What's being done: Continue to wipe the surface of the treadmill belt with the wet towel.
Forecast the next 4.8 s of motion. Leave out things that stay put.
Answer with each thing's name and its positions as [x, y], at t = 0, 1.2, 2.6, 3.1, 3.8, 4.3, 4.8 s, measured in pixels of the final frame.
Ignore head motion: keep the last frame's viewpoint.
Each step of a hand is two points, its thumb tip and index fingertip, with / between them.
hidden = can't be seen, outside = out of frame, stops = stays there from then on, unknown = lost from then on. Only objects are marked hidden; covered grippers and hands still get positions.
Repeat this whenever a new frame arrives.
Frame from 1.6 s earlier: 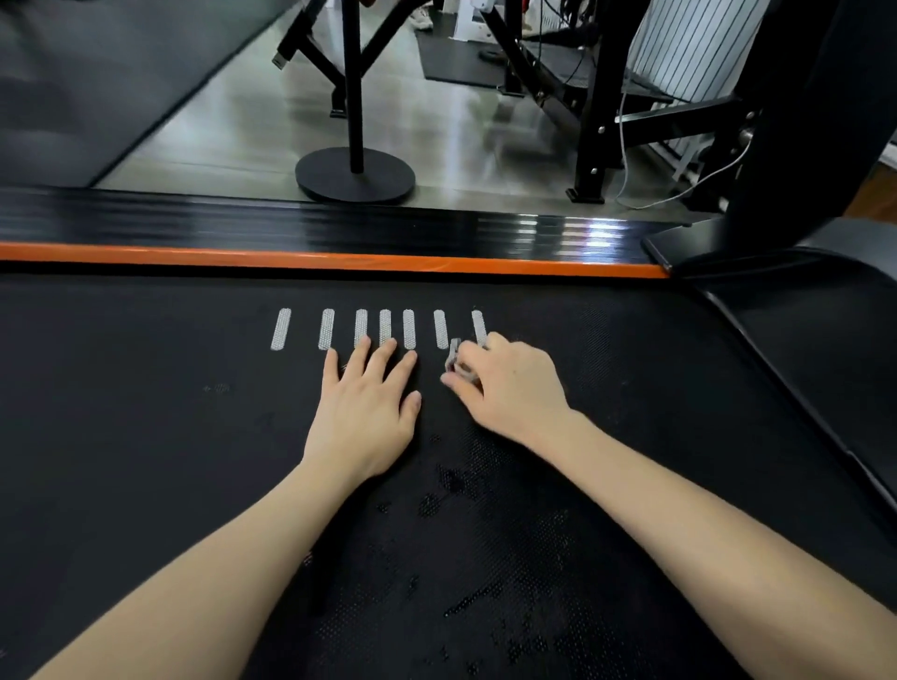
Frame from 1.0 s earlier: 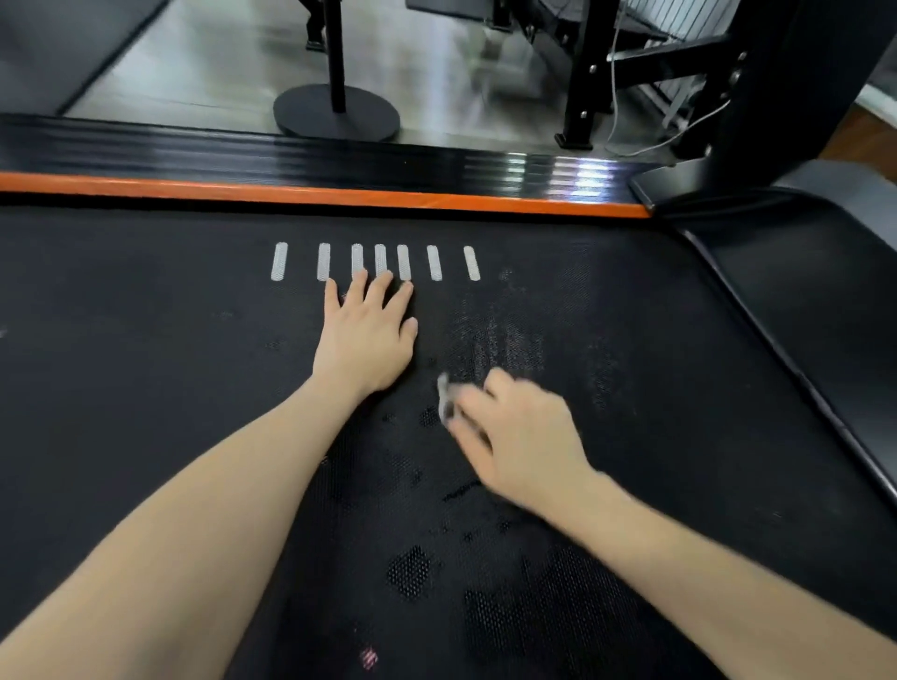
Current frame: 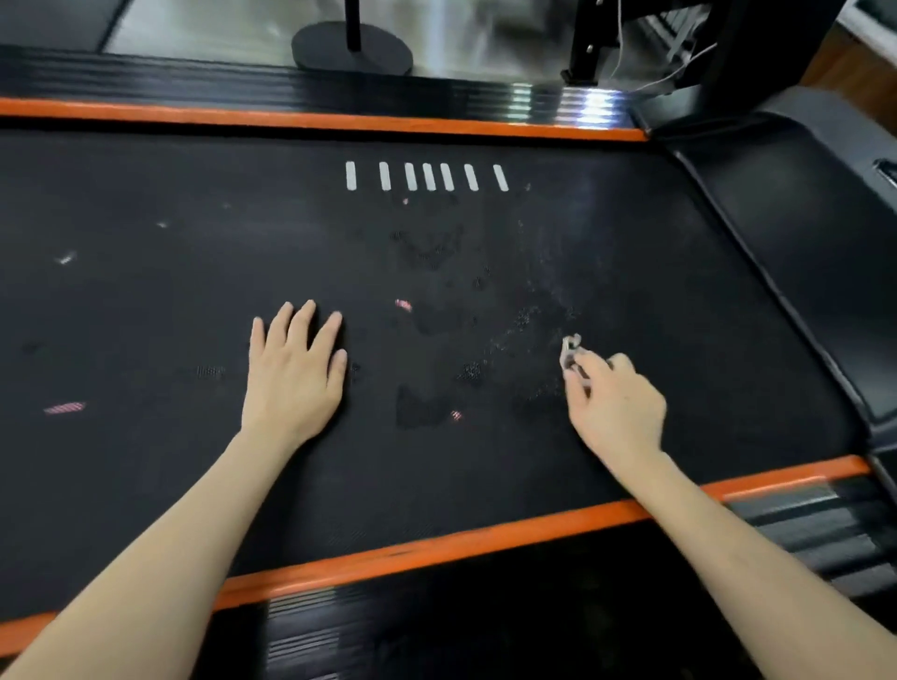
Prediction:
brown towel with gray trim: [576, 360] [437, 351] [420, 372] [396, 258] [392, 292] [398, 283] [471, 301]
left hand: [341, 348]/[329, 319] [331, 348]/[330, 315] [333, 348]/[330, 322] [334, 347]/[331, 323] [333, 347]/[331, 323] [332, 347]/[330, 323] [328, 328]/[322, 313]
right hand: [576, 370]/[582, 362] [433, 357]/[445, 355] [403, 398]/[401, 338] [384, 262]/[401, 243] [388, 290]/[403, 295] [391, 268]/[409, 274] [469, 286]/[480, 293]

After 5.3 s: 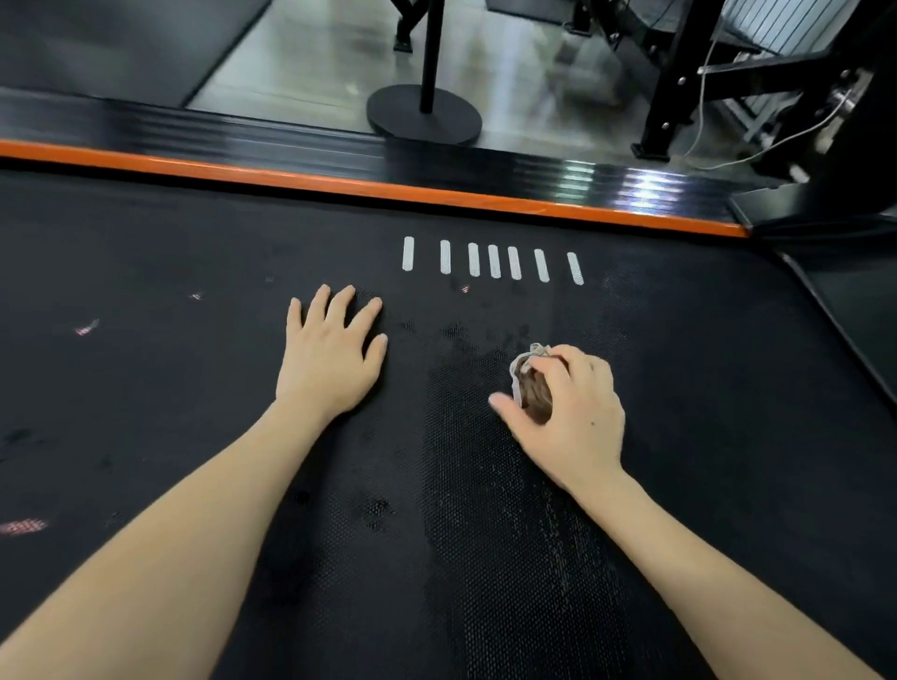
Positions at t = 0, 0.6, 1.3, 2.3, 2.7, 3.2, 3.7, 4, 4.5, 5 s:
brown towel with gray trim: [534, 387] [477, 286] [456, 361] [491, 296] [474, 220] [436, 250] [422, 294] [438, 264] [430, 530] outside
left hand: [379, 333]/[373, 297] [382, 332]/[370, 304] [381, 335]/[370, 311] [379, 332]/[369, 308] [380, 333]/[369, 311] [381, 332]/[371, 310] [379, 332]/[372, 304] [381, 332]/[373, 301] [374, 334]/[369, 297] [278, 474]/[289, 417]
right hand: [492, 395]/[532, 370] [464, 285]/[481, 281] [436, 376]/[437, 363] [484, 302]/[496, 289] [469, 215]/[488, 209] [418, 274]/[441, 256] [414, 310]/[419, 302] [424, 270]/[440, 264] [425, 559]/[440, 544] outside

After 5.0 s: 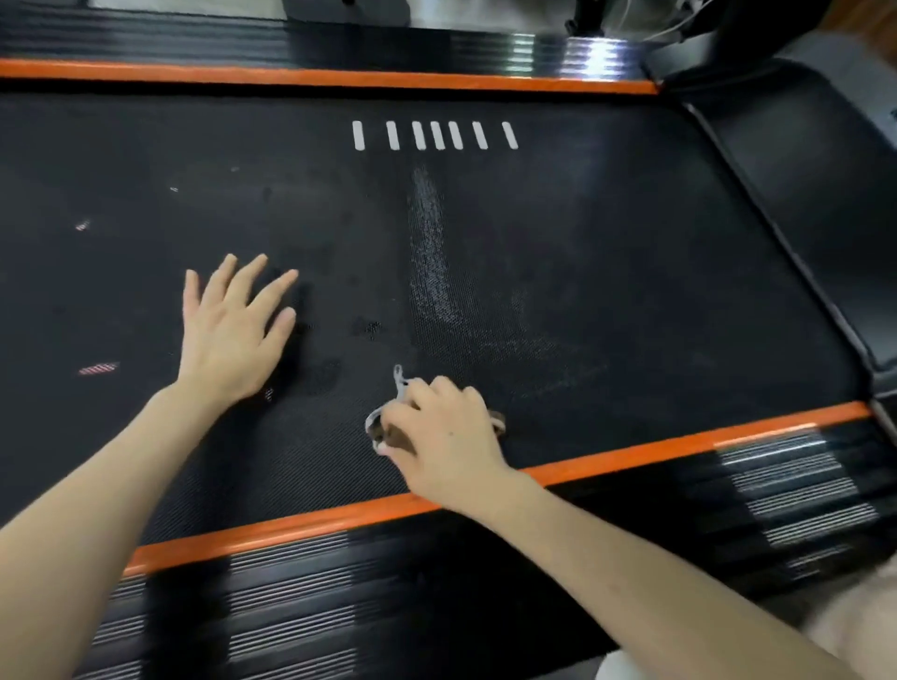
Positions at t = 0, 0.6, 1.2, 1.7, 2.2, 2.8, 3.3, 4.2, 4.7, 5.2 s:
brown towel with gray trim: [401, 426] [356, 397] [363, 407] [395, 340] [431, 324] [294, 360] [272, 367] [329, 175] [347, 140] [362, 141]
left hand: [290, 306]/[287, 274] [265, 320]/[263, 286] [259, 320]/[264, 288] [259, 316]/[268, 278] [257, 305]/[275, 276] [202, 302]/[209, 262] [202, 302]/[211, 269] [202, 212]/[207, 194] stops
right hand: [384, 460]/[393, 435] [353, 421]/[356, 401] [360, 426]/[373, 413] [392, 363]/[386, 339] [424, 329]/[438, 322] [279, 368]/[297, 361] [265, 378]/[271, 360] [319, 173]/[330, 175] [336, 132]/[347, 134] [353, 136]/[364, 139]

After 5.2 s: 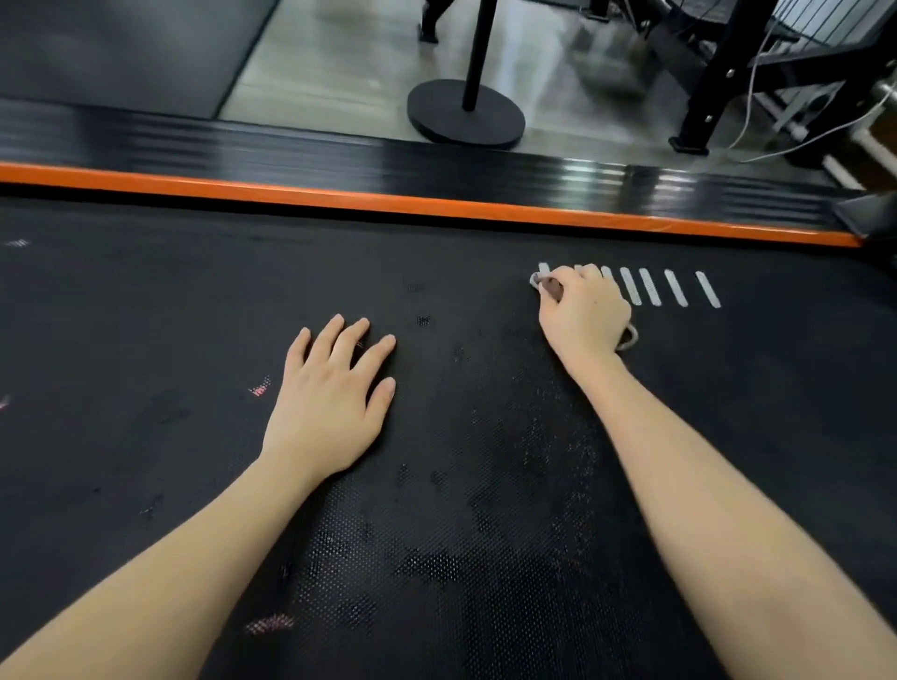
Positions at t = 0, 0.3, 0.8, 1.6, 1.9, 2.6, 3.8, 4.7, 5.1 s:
brown towel with gray trim: [552, 287] [448, 325] [462, 243] [469, 325] [452, 428] outside outside [304, 590] [298, 456]
left hand: [388, 375]/[381, 345] [389, 377]/[382, 346] [390, 374]/[378, 338] [386, 376]/[378, 337] [385, 373]/[378, 332] [254, 558]/[268, 488] [199, 618]/[226, 540] [170, 509]/[188, 449] [162, 513]/[190, 452]
right hand: [547, 284]/[552, 284] [443, 342]/[442, 332] [457, 236]/[468, 228] [461, 323]/[464, 323] [448, 437]/[449, 423] outside outside [277, 595]/[317, 578] [268, 452]/[305, 455]

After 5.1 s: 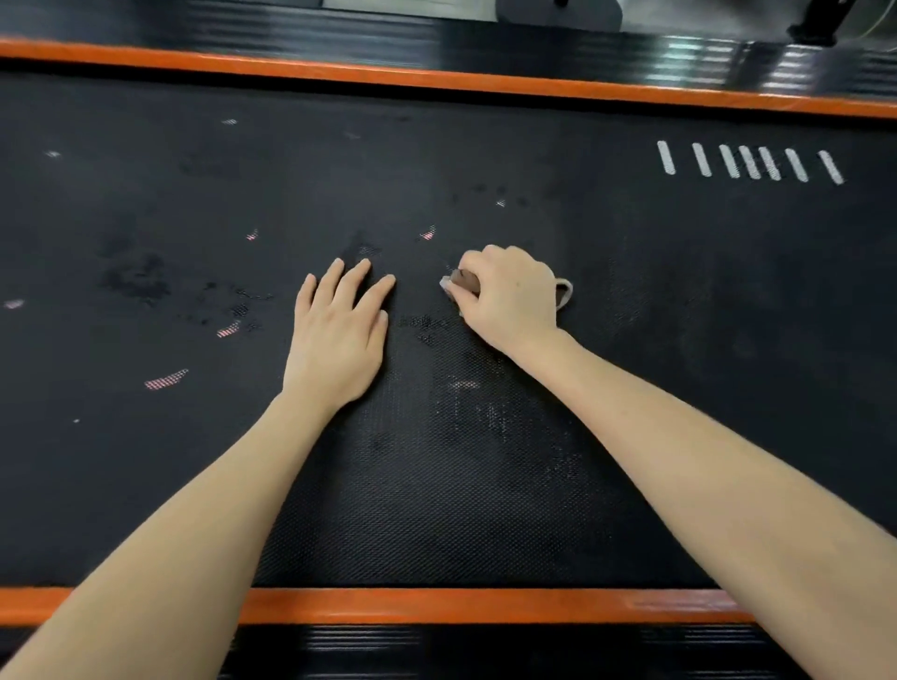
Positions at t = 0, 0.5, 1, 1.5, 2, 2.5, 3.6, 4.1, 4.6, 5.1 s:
brown towel with gray trim: [467, 283] [457, 366] [440, 345] [523, 282] [525, 249] [462, 249] [432, 189] [433, 208] [434, 214] [518, 186]
left hand: [382, 310]/[383, 280] [377, 309]/[382, 276] [377, 310]/[382, 275] [378, 308]/[383, 277] [370, 248]/[364, 217] stops
right hand: [446, 278]/[471, 284] [444, 361]/[467, 368] [426, 339]/[449, 350] [500, 281]/[519, 226] [501, 258]/[497, 256] [432, 279]/[428, 259] [415, 192]/[432, 194] [416, 208]/[432, 211] [419, 212]/[430, 216] [512, 175]/[509, 176]

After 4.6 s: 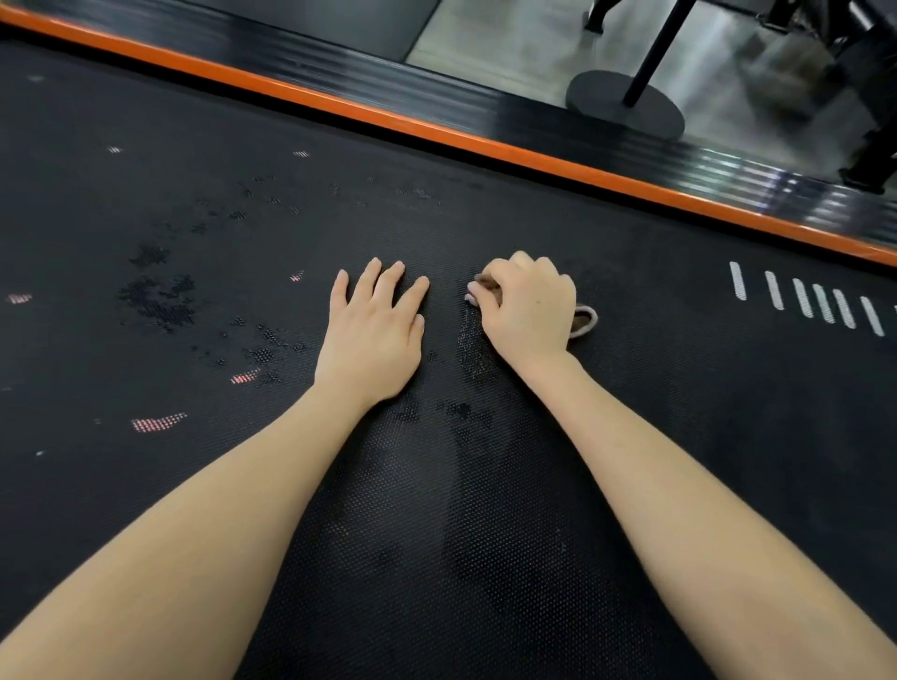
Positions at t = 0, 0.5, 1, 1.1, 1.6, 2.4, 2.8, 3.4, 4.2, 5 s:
brown towel with gray trim: [491, 290] [594, 285] [556, 337] [543, 332] [496, 258] [611, 272] [596, 237] [528, 233] [476, 374] [535, 647]
left hand: [417, 309]/[419, 271] [416, 310]/[418, 276] [420, 312]/[414, 283] [421, 312]/[415, 284] [421, 311]/[416, 282] [425, 291]/[414, 264] [425, 267]/[415, 235] [423, 267]/[416, 237] [394, 255]/[396, 214] [318, 462]/[341, 397]
right hand: [476, 285]/[486, 291] [590, 273]/[584, 273] [568, 308]/[566, 272] [514, 347]/[515, 299] [473, 242]/[481, 246] [608, 259]/[608, 253] [606, 213]/[614, 207] [541, 242]/[544, 219] [454, 455]/[449, 410] outside/[522, 638]

